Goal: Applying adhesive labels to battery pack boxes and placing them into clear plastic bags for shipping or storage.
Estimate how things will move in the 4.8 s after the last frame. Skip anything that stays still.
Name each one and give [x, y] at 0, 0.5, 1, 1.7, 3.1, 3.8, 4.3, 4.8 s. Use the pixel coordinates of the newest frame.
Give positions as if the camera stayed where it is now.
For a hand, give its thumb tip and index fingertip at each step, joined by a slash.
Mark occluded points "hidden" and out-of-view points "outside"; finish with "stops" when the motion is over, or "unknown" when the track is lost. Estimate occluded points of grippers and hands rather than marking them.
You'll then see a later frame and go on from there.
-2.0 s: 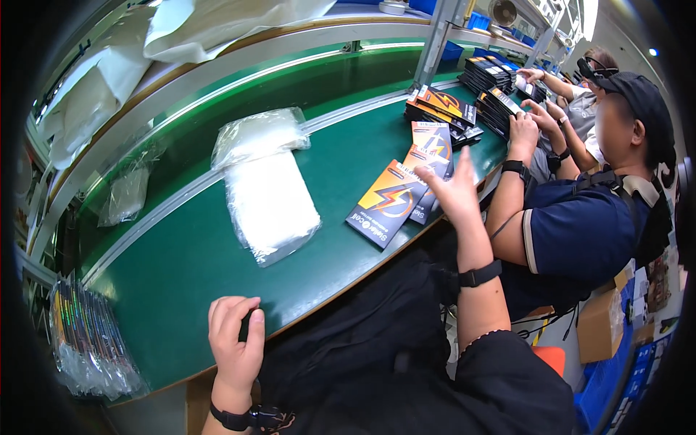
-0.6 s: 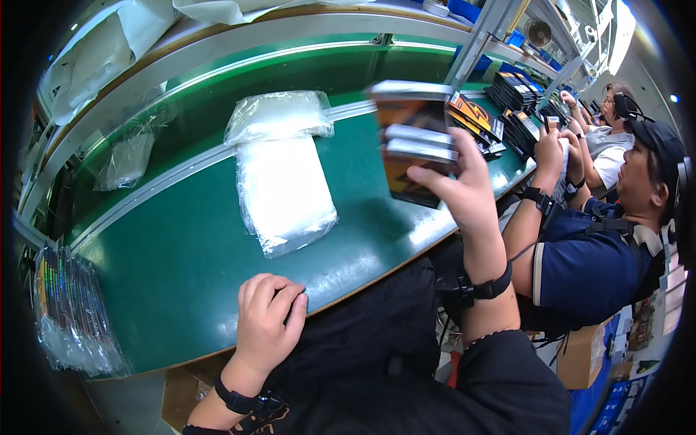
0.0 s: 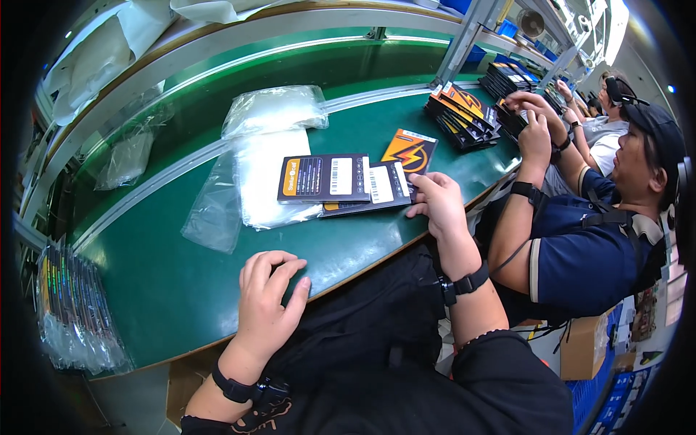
black and orange battery box: [324, 178] [323, 183] [403, 171] [366, 220] [301, 325] [288, 314] [293, 311] [281, 282]
black and orange battery box: [378, 188] [346, 211] [382, 115] [347, 192] stops
clear plastic bag: [214, 203] [214, 203] [208, 205] [211, 229] [204, 208] [209, 242] [212, 256] [251, 256]
left hand: [300, 282]/[298, 268] [284, 279]/[283, 270] [190, 246]/[191, 227] [219, 272]/[210, 260] [197, 245]/[193, 242] [244, 294]/[240, 280] [227, 297]/[229, 289] [245, 291]/[241, 275]
right hand: [414, 174]/[415, 181] [359, 220]/[343, 156] [418, 142]/[397, 148] [402, 208]/[365, 199] [304, 316]/[272, 291] [286, 301]/[266, 272] [291, 303]/[273, 267] [291, 274]/[302, 275]

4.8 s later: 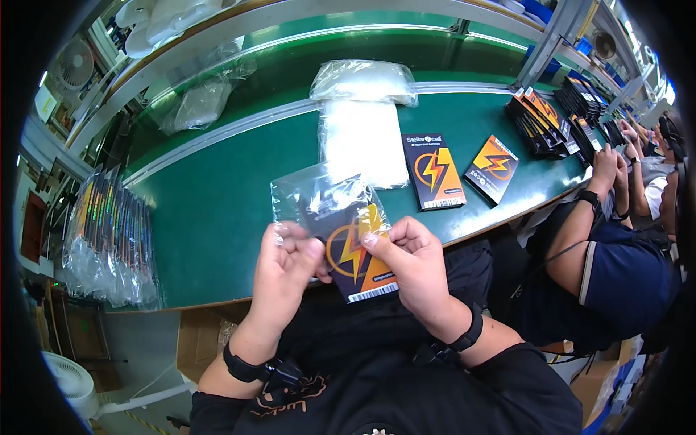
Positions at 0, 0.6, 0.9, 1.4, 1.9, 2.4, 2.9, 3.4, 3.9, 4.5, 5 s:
black and orange battery box: [352, 245] [408, 260] [331, 232] [188, 225] [188, 225] [188, 225] [188, 225] [188, 225] [188, 225] hidden hidden
black and orange battery box: [434, 171] [434, 171] [434, 171] [440, 194] [439, 203] [383, 236] [397, 225] [360, 217] [384, 240] [176, 220] [170, 228]
clear plastic bag: [329, 212] [404, 265] [326, 238] [191, 240] [191, 240] [191, 240] [191, 240] [191, 240] [191, 240] hidden hidden
clear plastic bag: hidden hidden hidden hidden [377, 139] [383, 137] [386, 158] [341, 161] [379, 246] [176, 232] [174, 242]
left hand: [317, 245]/[313, 230] [340, 277]/[372, 267] [295, 265]/[307, 226] [281, 202]/[276, 179] [346, 184]/[355, 169] [351, 193]/[357, 181] [353, 220]/[357, 210] [327, 211]/[334, 187] [340, 236]/[371, 231] [187, 243]/[171, 212] [215, 211]/[198, 173]
right hand: [370, 236]/[378, 240] [434, 236]/[434, 224] [324, 323]/[297, 294] [419, 224]/[443, 191] [432, 224]/[445, 182] [391, 216]/[373, 190] [401, 210]/[402, 203] [372, 280]/[381, 199] [341, 344]/[311, 333] [492, 165]/[506, 146] [508, 183]/[484, 146]

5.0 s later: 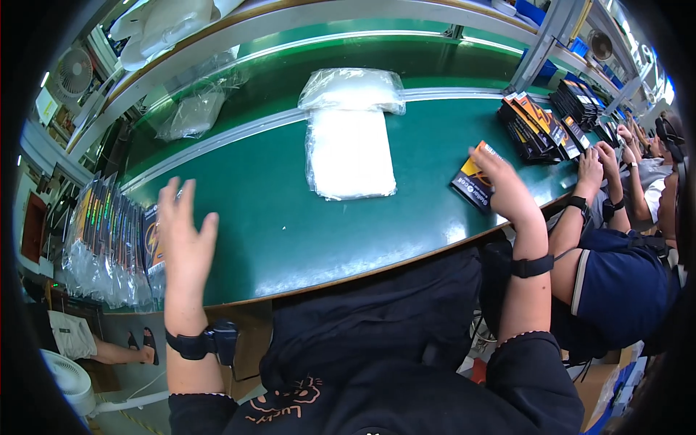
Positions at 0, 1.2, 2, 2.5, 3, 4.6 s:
black and orange battery box: [478, 177] [357, 239] [346, 229] [413, 211] [401, 232] [398, 223]
clear plastic bag: hidden [350, 152] [331, 191] [407, 219] [394, 240] [391, 230]
left hand: [207, 219]/[189, 182] [328, 198]/[330, 188] [328, 219]/[338, 209] [359, 270]/[371, 277] [345, 257]/[350, 252] [373, 264]/[369, 228]
right hand: [498, 190]/[473, 152] [367, 210]/[354, 192] [361, 211]/[359, 231] [462, 223]/[444, 227] [456, 212]/[451, 205] [386, 243]/[385, 237]

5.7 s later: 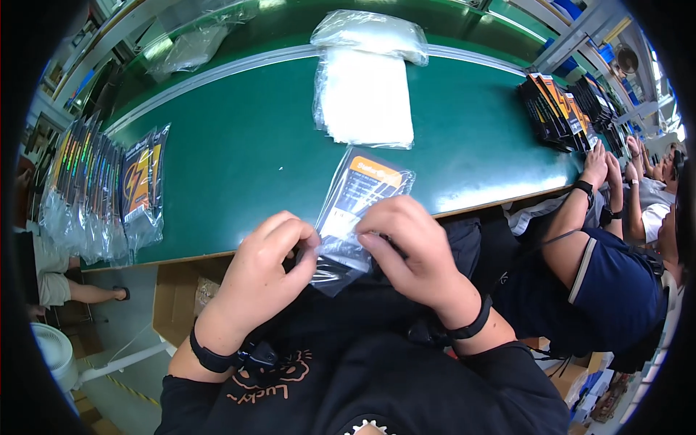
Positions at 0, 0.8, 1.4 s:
black and orange battery box: [361, 209] [281, 215] [268, 205]
clear plastic bag: [357, 220] [285, 231] [272, 223]
left hand: [311, 252]/[309, 245] [276, 267]/[256, 248] [276, 259]/[250, 216]
right hand: [375, 237]/[372, 234] [302, 237]/[299, 255] [294, 240]/[288, 253]

